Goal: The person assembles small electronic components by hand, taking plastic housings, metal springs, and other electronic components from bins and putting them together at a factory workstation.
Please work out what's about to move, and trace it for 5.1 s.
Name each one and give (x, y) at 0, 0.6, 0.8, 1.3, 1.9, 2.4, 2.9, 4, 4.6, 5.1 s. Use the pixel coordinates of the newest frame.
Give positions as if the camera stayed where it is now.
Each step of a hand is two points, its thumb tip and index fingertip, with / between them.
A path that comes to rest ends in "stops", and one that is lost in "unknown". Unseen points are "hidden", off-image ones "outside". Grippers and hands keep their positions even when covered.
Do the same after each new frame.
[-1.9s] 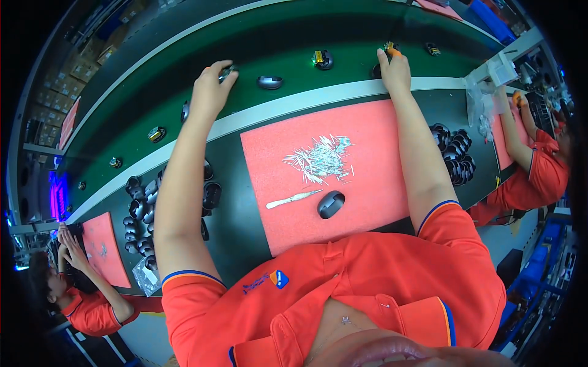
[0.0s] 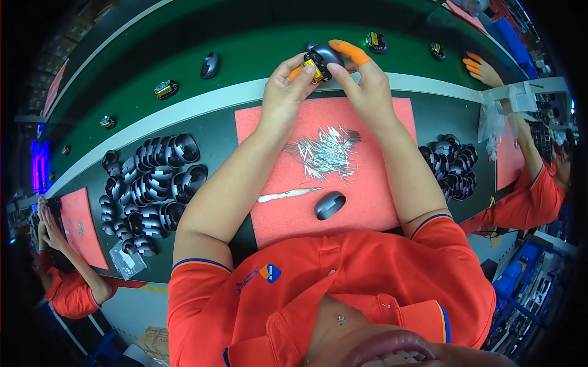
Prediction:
mouse base with yellow battery: (315, 67) (314, 58) (317, 57) (287, 88) (274, 100) (358, 67) (401, 61) stops
dark gray mouse shell: (328, 57) (328, 60) (328, 59) (319, 66) (329, 71) (345, 56) hidden (404, 62) stops
mouse base with yellow battery: (166, 89) (166, 89) (166, 89) (166, 89) (166, 89) (166, 89) hidden (287, 82) (289, 82) (291, 64)
dark gray mouse shell: (313, 47) (313, 47) (313, 47) (313, 47) (360, 52) (378, 50) (373, 47) (298, 70) (300, 75) (297, 63)
left hand: (312, 64)/(311, 57) (316, 69)/(311, 57) (316, 69)/(312, 57) (310, 60)/(293, 48) (332, 66)/(317, 47) (335, 43)/(324, 35) (241, 55)/(247, 35) (290, 76)/(286, 65) (289, 76)/(286, 64) (294, 55)/(274, 36)
right hand: (331, 68)/(336, 45) (328, 74)/(339, 52) (329, 72)/(335, 54) (372, 46)/(374, 43) (356, 48)/(378, 47) (362, 45)/(377, 43) (368, 38)/(366, 32) (308, 76)/(313, 54) (307, 77)/(310, 62) (337, 36)/(345, 38)

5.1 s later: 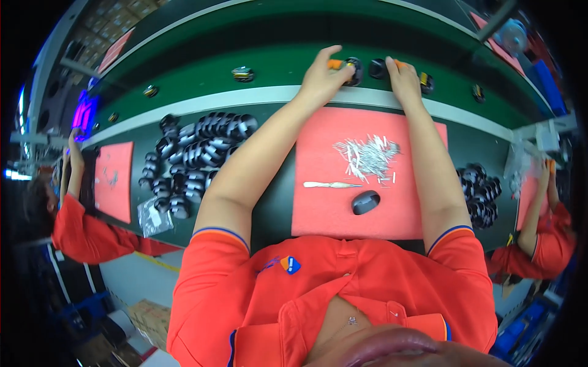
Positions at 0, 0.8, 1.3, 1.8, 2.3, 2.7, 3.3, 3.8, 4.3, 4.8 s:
mouse base with yellow battery: (350, 72) (419, 72) stops
dark gray mouse shell: (356, 71) (354, 58) stops
mouse base with yellow battery: (243, 73) (276, 61) (342, 77) (337, 75) (340, 79) (338, 79) (324, 69) (358, 94) (348, 78) (330, 80)
dark gray mouse shell: (378, 69) (368, 69) (348, 77) (346, 80) (347, 79) (349, 79) (350, 95) (341, 111) (339, 91) (326, 85)
left hand: (349, 69)/(334, 50) (268, 70)/(265, 58) (328, 87)/(330, 79) (333, 87)/(333, 80) (335, 88)/(335, 81) (336, 88)/(335, 82) (324, 90)/(314, 72) (326, 108)/(331, 91) (312, 77)/(317, 74) (314, 80)/(308, 76)
right hand: (386, 60)/(392, 63) (378, 64)/(372, 56) (354, 85)/(355, 68) (350, 90)/(354, 70) (351, 88)/(356, 71) (352, 89)/(357, 70) (357, 89)/(356, 82) (343, 107)/(345, 102) (352, 83)/(343, 87) (350, 110)/(348, 105)

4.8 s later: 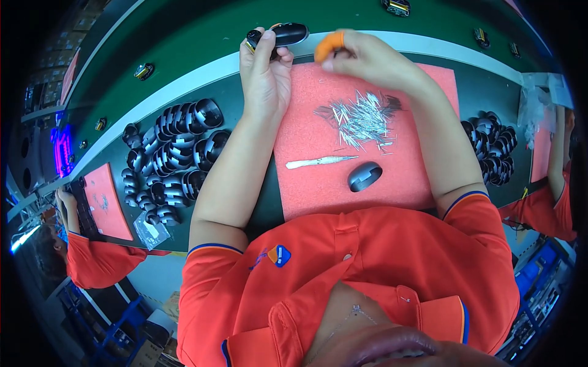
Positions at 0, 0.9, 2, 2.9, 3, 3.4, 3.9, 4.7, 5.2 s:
mouse base with yellow battery: (257, 41) (276, 46) hidden (283, 50) (282, 50) (286, 50) (283, 49) (299, 40) (309, 43)
dark gray mouse shell: (288, 35) (313, 42) (318, 45) (320, 46) (319, 45) (321, 46) (321, 45) (316, 18) (315, 26)
left hand: (268, 33)/(261, 30) (296, 36)/(283, 30) unknown
right hand: (325, 60)/(323, 53) (329, 35)/(331, 24) stops

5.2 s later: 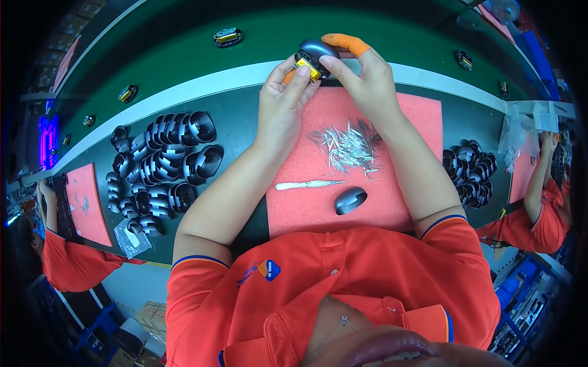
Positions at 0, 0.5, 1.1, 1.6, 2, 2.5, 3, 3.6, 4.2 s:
mouse base with yellow battery: (310, 68) (311, 66) (303, 53) (327, 65) (332, 70) (331, 70) (332, 70) (323, 70) (319, 70)
dark gray mouse shell: (319, 52) (320, 59) (310, 49) (339, 66) (341, 75) (342, 75) (343, 75) (333, 74) (326, 73)
left hand: (303, 68)/(302, 55) (306, 66)/(304, 50) (292, 43)/(311, 41) (337, 66)/(335, 51) (355, 86)/(343, 56) (354, 87)/(342, 58) (354, 87)/(342, 57) (348, 81)/(334, 53) (342, 80)/(328, 53)
right hand: (324, 60)/(330, 40) (327, 62)/(325, 51) (350, 121)/(355, 106) (379, 53)/(371, 43) (359, 72)/(356, 67) (359, 74)/(357, 59) (361, 76)/(357, 59) (353, 76)/(345, 58) (344, 79)/(340, 56)

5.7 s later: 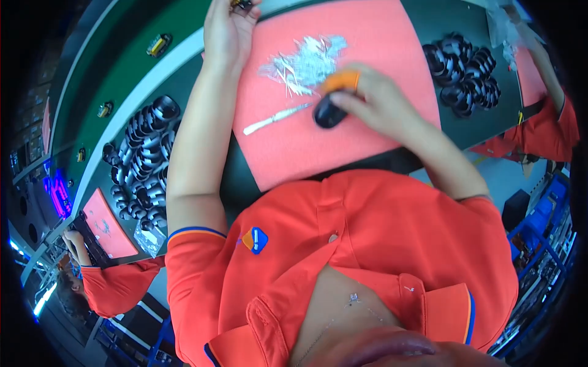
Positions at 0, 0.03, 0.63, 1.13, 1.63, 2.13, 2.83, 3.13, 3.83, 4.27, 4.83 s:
mouse base with yellow battery: (242, 5) (237, 11) (232, 2) (237, 4) (224, 10) (216, 8) (224, 14) (217, 18) outside outside outside
dark gray mouse shell: (330, 109) (329, 106) (261, 143) stops
dark gray mouse shell: hidden hidden hidden (432, 58) (405, 20) (297, 0) outside (226, 6) outside outside outside
mouse base with yellow battery: (159, 44) (159, 44) (159, 44) (159, 44) (159, 44) (159, 44) (159, 44) (159, 44) (176, 18) (186, 5) (182, 21)
left hand: outside outside (217, 1)/outside (226, 1)/outside (222, 5)/outside (221, 4)/outside (231, 12)/outside (227, 16)/(230, 2) outside (198, 0)/outside (173, 15)/(188, 1)
right hand: (337, 100)/(327, 89) (336, 95)/(327, 86) (385, 80)/(385, 59) (431, 47)/(438, 37) (408, 11)/(415, 7) (316, 4)/outside (251, 3)/outside (251, 10)/outside outside outside (479, 50)/(480, 54)

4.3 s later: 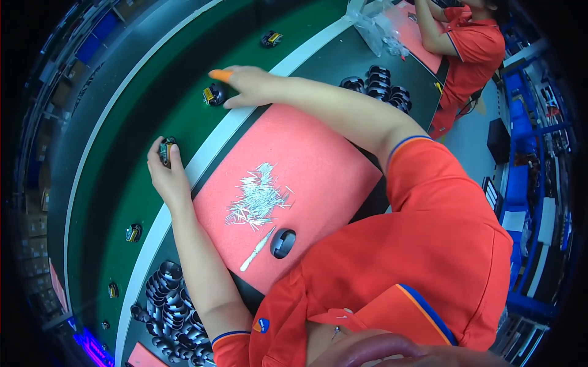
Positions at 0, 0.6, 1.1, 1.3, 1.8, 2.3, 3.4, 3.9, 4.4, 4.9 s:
mouse base with yellow battery: (167, 151) (171, 165) (164, 166) (166, 168) (164, 172) (163, 175) (189, 112) (200, 107) stops
dark gray mouse shell: hidden hidden (341, 48) (224, 96) (161, 161) (165, 160) (197, 108) (206, 106) stops
mouse base with yellow battery: (134, 232) (134, 232) (134, 232) (134, 232) (134, 232) (134, 232) hidden (147, 180) (167, 185) (161, 181)
dark gray mouse shell: hidden hidden hidden hidden hidden hidden hidden hidden (371, 91) (254, 83)
left hand: (173, 146)/(163, 139) (160, 162)/(166, 148) (161, 165)/(162, 151) (167, 163)/(163, 153) (166, 168)/(165, 156) (167, 169)/(165, 160) (159, 181)/(127, 173) (142, 175)/(144, 165) (158, 178)/(160, 164) (169, 172)/(164, 162)
right hand: (228, 103)/(217, 74) (376, 67)/(380, 69) (346, 40)/(347, 38) (243, 81)/(244, 74) (173, 155)/(173, 137) (175, 161)/(178, 138) (198, 122)/(190, 96) (289, 70)/(290, 52) (363, 88)/(365, 85) (259, 76)/(250, 74)

